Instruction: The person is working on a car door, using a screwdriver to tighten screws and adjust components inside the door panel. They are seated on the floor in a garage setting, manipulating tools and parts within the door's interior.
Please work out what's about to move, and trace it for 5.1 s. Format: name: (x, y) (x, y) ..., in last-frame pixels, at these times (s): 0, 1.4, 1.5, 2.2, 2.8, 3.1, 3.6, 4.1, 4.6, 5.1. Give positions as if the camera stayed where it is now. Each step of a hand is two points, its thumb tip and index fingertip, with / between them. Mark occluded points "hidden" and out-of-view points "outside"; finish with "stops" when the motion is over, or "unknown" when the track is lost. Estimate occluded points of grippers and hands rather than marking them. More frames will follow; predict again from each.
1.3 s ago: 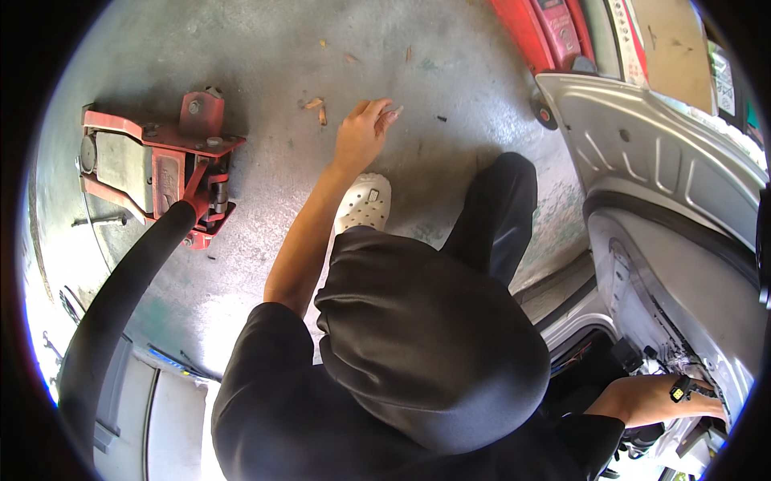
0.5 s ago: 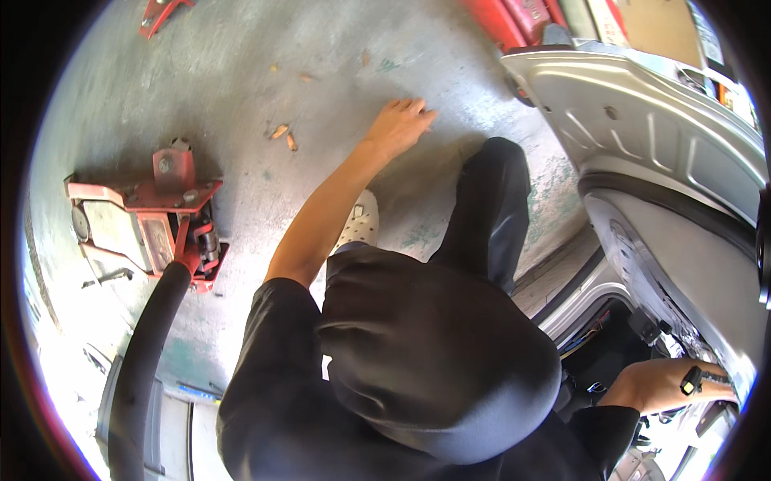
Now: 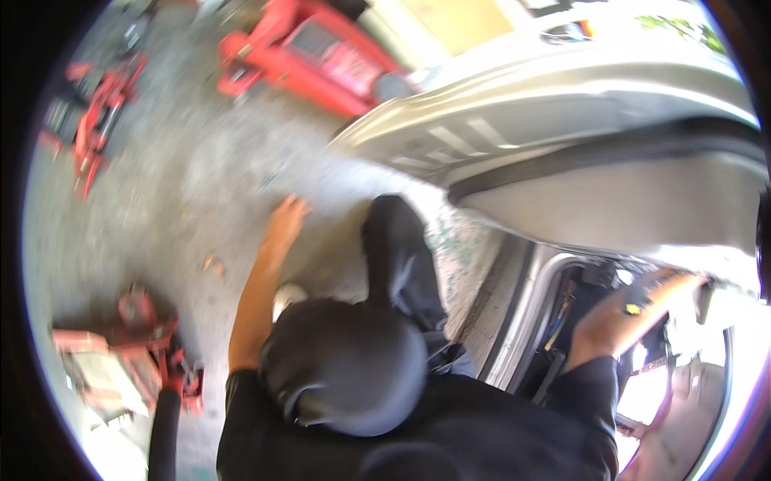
right hand: (728, 249)/(736, 211) (743, 212)/(747, 176) (743, 213)/(745, 176) (741, 214)/(744, 180) (741, 208)/(745, 175) (741, 204)/(744, 171) (743, 205)/(748, 176) (742, 208)/(749, 181) (742, 207)/(750, 181) (742, 195)/(746, 164)

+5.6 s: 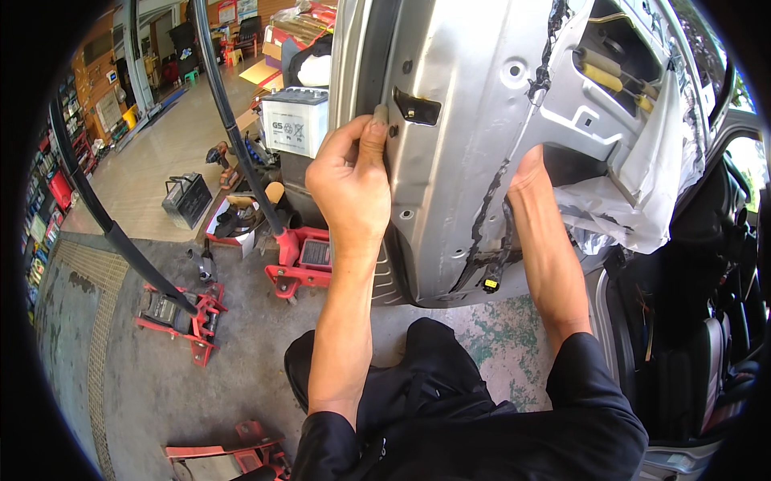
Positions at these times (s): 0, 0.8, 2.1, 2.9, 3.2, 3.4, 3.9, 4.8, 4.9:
right hand: (523, 91)/(476, 84) (527, 90)/(475, 83) (523, 88)/(472, 83) (499, 93)/(460, 93) (504, 92)/(462, 91) (500, 91)/(457, 91) (508, 97)/(469, 95) (512, 92)/(468, 91) (513, 93)/(468, 89)

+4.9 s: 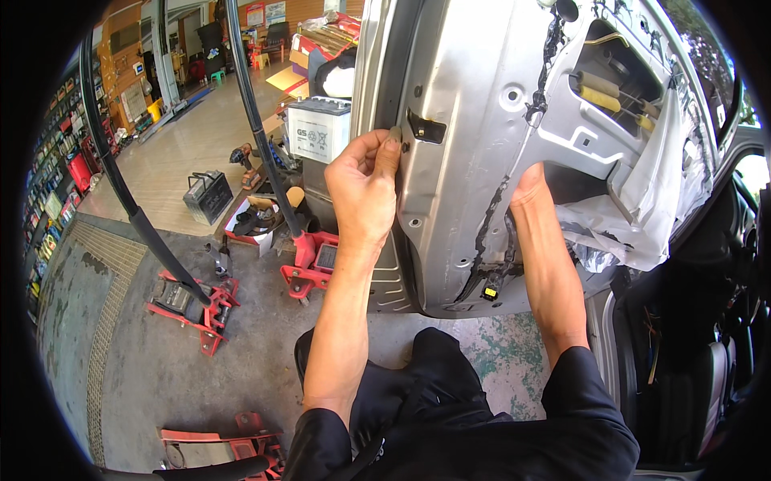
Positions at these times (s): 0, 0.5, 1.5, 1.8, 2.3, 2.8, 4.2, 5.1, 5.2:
L-shaped metal hex key: hidden hidden hidden hidden hidden (643, 377) hidden (440, 362) (437, 361)
left hand: (394, 139)/(395, 137) (398, 143)/(398, 144) (390, 143)/(393, 139) (374, 150)/(389, 146) (305, 204)/(295, 192) (271, 310)/(269, 313) (365, 353)/(356, 352) (472, 356)/(479, 350) (467, 355)/(475, 350)
right hand: (519, 114)/(478, 109) (516, 115)/(477, 113) (507, 114)/(472, 113) (499, 117)/(467, 116) (522, 288)/(524, 269) (630, 383)/(631, 381) (630, 350)/(630, 352) (479, 364)/(477, 358) (476, 364)/(473, 357)

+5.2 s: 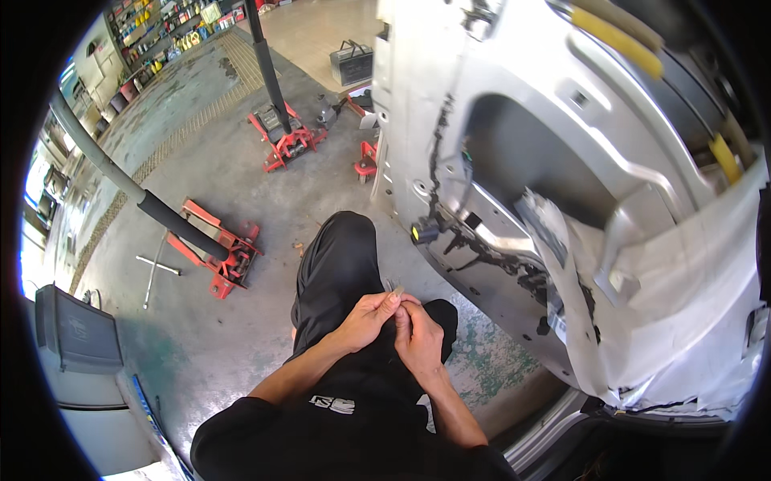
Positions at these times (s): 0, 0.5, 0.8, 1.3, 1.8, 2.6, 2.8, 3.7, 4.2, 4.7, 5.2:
L-shaped metal hex key: (392, 289) (387, 284) (364, 291) (477, 359) (556, 439) (542, 441) (539, 441) (538, 444) (546, 438) (550, 437) (553, 460)
small metal bolt: hidden hidden hidden hidden (571, 471) (571, 471) (571, 471) outside outside outside hidden
left hand: (397, 293)/(415, 301) (379, 264)/(378, 257) (364, 285)/(368, 284) (475, 357)/(466, 348) (570, 458)/(571, 452) (569, 457)/(568, 449) (568, 456)/(568, 449) (573, 457)/(569, 450) (575, 454)/(570, 447) (574, 455)/(571, 448) (566, 455)/(569, 453)
right hand: (398, 308)/(401, 300) (428, 302)/(432, 301) (483, 381)/(482, 385) outside outside outside outside (566, 470)/(569, 469) outside outside (584, 479)/(586, 478)

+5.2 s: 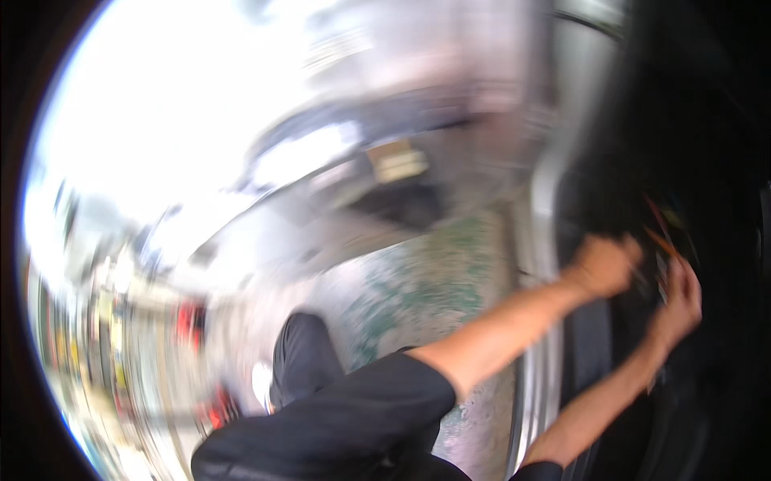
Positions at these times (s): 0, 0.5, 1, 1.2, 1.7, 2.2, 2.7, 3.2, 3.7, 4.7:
L-shaped metal hex key: (637, 275) (359, 330) (310, 339) (315, 321) (214, 305) (158, 291) (163, 285) (176, 303) (100, 272) (110, 249)
left hand: (619, 269)/(620, 260) (340, 329)/(342, 322) (300, 337)/(302, 334) (306, 328)/(310, 326) (210, 299)/(226, 294) (145, 280)/(174, 278) (150, 276)/(179, 273) (175, 305)/(177, 295) (98, 278)/(97, 254) (110, 272)/(115, 249)
right hand: (676, 263)/(680, 257) (668, 284)/(680, 282) (185, 323)/(172, 325) (140, 303)/(127, 306) (119, 244)/(115, 237) (119, 228)/(129, 228) (114, 225)/(122, 229) (113, 223)/(122, 225) (111, 227)/(118, 232) (116, 227)/(118, 235)

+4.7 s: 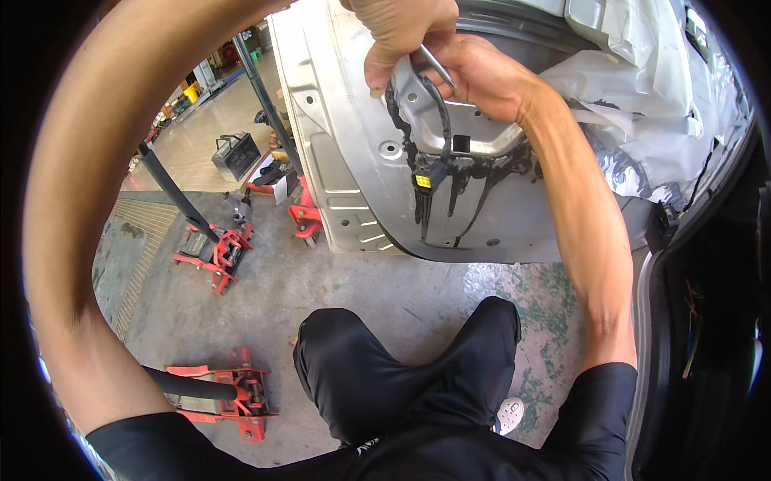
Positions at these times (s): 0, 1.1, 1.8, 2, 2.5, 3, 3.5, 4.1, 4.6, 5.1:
L-shaped metal hex key: (436, 66) (450, 63) (461, 63) (463, 63) (464, 61) (467, 67) (467, 65) (462, 65) stops
small metal bolt: hidden (479, 91) (414, 98) (417, 93) (413, 96) (419, 97) (422, 95) (416, 97) hidden hidden
left hand: (367, 89)/(404, 73) (377, 83)/(405, 64) (379, 73)/(404, 50) (378, 71)/(403, 48) (377, 69)/(401, 47) (384, 67)/(408, 44) (388, 62)/(410, 39) (384, 71)/(404, 47) (392, 77)/(409, 51) (389, 80)/(403, 53)
right hand: (420, 56)/(401, 66) (482, 93)/(493, 85) (426, 107)/(421, 94) (428, 109)/(419, 93) (425, 105)/(419, 89) (422, 104)/(430, 93) (437, 107)/(425, 91) (420, 103)/(436, 111) (416, 101)/(442, 120) (421, 107)/(418, 97)

